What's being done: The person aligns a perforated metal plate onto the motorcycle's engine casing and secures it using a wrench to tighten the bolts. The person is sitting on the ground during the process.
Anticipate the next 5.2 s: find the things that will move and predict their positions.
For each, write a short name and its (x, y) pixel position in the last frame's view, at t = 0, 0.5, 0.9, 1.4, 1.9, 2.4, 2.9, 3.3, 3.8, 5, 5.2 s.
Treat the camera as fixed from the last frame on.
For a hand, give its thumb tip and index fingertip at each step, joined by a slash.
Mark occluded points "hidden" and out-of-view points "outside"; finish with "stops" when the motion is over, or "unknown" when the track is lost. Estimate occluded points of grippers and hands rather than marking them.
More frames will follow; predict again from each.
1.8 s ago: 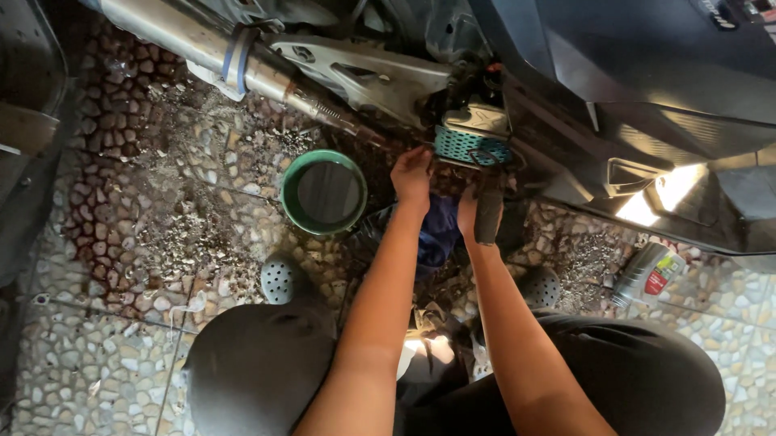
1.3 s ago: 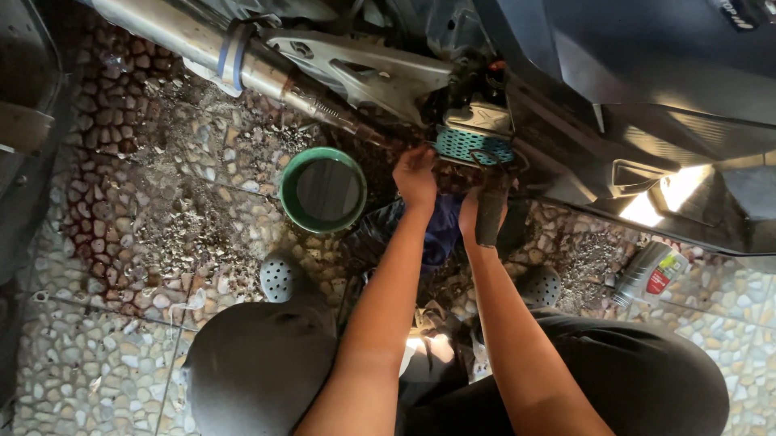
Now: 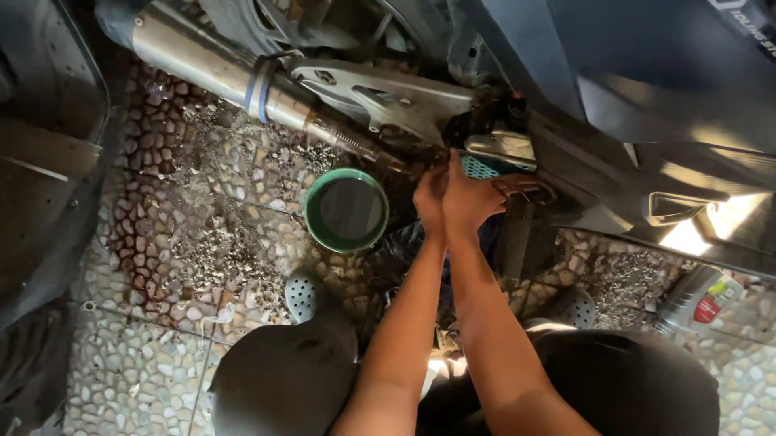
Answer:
left hand: (448, 176)/(446, 165) (453, 175)/(447, 170) (449, 175)/(447, 171) (446, 172)/(447, 169) (445, 172)/(446, 168) (444, 170)/(446, 168) (442, 170)/(439, 165) (442, 170)/(448, 173) (440, 169)/(440, 171) (436, 171)/(443, 174) (442, 173)/(446, 181)
right hand: (453, 153)/(522, 173) (458, 162)/(487, 166) (466, 168)/(473, 167) (466, 174)/(467, 172) (482, 187)/(478, 159) (475, 180)/(478, 166) (473, 181)/(477, 166) (477, 167)/(477, 174) (474, 175)/(474, 193) (463, 181)/(472, 165) (470, 186)/(475, 160)

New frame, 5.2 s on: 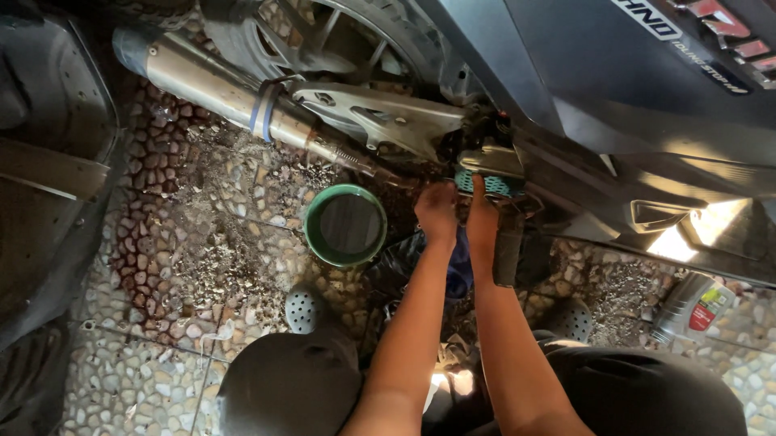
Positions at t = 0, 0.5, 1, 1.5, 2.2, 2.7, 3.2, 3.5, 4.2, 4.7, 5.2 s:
silver metal wrench: hidden hidden hidden hidden hidden (425, 287) (425, 287) (424, 291) (447, 304) (481, 323) (558, 262)
left hand: (449, 185)/(453, 193) (445, 183)/(451, 187) (445, 186)/(442, 182) (441, 181)/(434, 179) (446, 191)/(439, 183) (444, 232)/(437, 216) (415, 312)/(409, 274) (414, 278)/(409, 239) (408, 259)/(405, 220) (414, 282)/(413, 240) (414, 282)/(409, 239)
right hand: (476, 198)/(480, 172) (473, 193)/(480, 176) (474, 187)/(478, 204) (481, 195)/(494, 189) (490, 245)/(518, 236) (497, 274)/(499, 279) (423, 307)/(423, 304) (429, 292)/(421, 281) (429, 300)/(428, 294) (510, 345)/(514, 336) (588, 290)/(582, 278)

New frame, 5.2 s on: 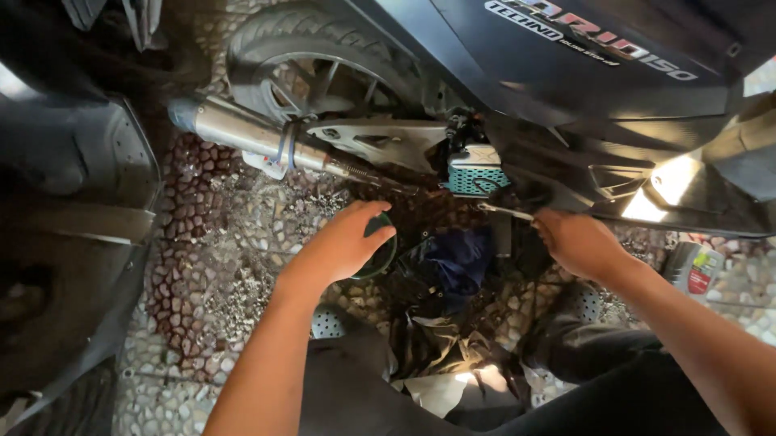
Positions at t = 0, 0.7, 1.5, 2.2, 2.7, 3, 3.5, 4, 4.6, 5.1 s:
silver metal wrench: (509, 212) (502, 221) (507, 307) (468, 198) (459, 200) (448, 223) (455, 203) (451, 197) (460, 193) (428, 226)
left hand: (391, 232)/(386, 206) (415, 223)/(411, 199) (409, 223)/(401, 193) (406, 220)/(395, 194) (409, 219)/(400, 192) (409, 218)/(400, 192) (409, 220)/(398, 192) (407, 218)/(397, 191) (410, 219)/(403, 193) (412, 220)/(405, 193)
right hand: (544, 235)/(540, 229) (531, 237)/(535, 237) (518, 318)/(512, 313) (480, 211)/(477, 208) (477, 209)/(475, 205) (467, 227)/(465, 232) (463, 217)/(464, 212) (455, 208)/(457, 207) (476, 187)/(478, 184) (440, 239)/(441, 235)

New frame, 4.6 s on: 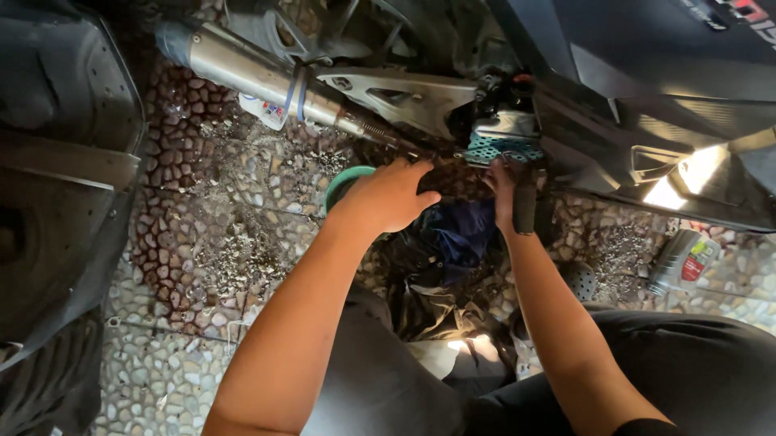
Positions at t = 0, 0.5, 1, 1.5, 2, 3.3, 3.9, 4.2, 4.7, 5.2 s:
silver metal wrench: (480, 167) (442, 200) (441, 174) (449, 165) (457, 169) (458, 205) (451, 183) (456, 167) (468, 165) (482, 162)
right hand: (496, 161)/(498, 157) (450, 214)/(451, 210) (432, 187)/(428, 184) (437, 182)/(439, 174) (457, 174)/(457, 171) (468, 204)/(470, 203) (437, 197)/(436, 192) (449, 177)/(444, 175) (471, 172)/(471, 171) (494, 166)/(495, 158)

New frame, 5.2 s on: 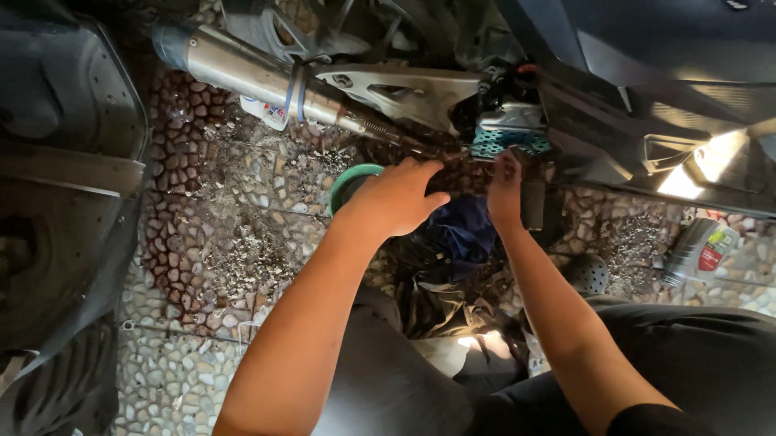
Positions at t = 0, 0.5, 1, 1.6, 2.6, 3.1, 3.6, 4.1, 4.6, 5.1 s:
silver metal wrench: (484, 160) (483, 158) (462, 205) (452, 187) hidden hidden hidden (456, 198) (454, 166) (455, 161)
right hand: (497, 163)/(497, 155) (508, 168)/(499, 161) (468, 155)/(462, 154) (464, 145)/(457, 149) (458, 151)/(450, 154) (460, 149)/(453, 155) (457, 158)/(449, 165) (472, 214)/(465, 213) (430, 181)/(426, 171) (429, 173)/(430, 169)

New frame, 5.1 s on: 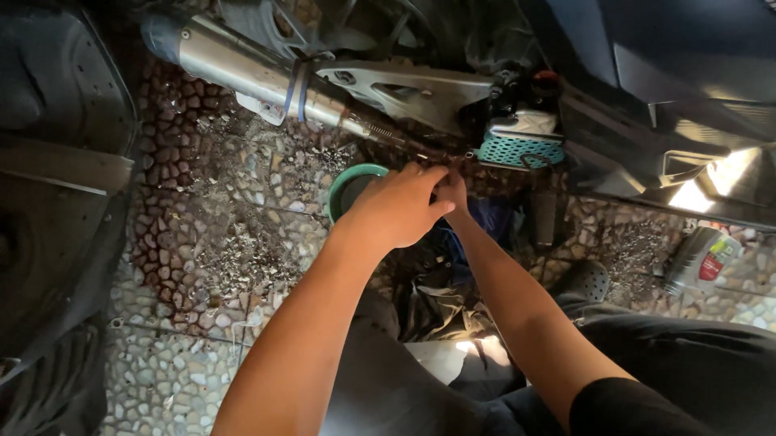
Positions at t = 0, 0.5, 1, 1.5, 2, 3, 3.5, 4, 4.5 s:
silver metal wrench: (461, 161) (482, 164) (493, 164) (461, 161) (452, 221) (460, 156) (460, 155) (482, 162) hidden
left hand: (449, 204)/(441, 170) (449, 205)/(440, 169) (450, 210)/(442, 171) (452, 209)/(447, 170) (454, 208)/(448, 169) (452, 204)/(449, 170) (452, 207)/(447, 166) (452, 210)/(443, 172) (456, 220)/(448, 180)
right hand: (434, 172)/(434, 168) (494, 175)/(494, 171) (505, 173)/(505, 163) (470, 157)/(472, 150) (443, 229)/(439, 231) (437, 172)/(435, 163) (447, 166)/(443, 159) (486, 173)/(489, 175) (505, 169)/(506, 166)

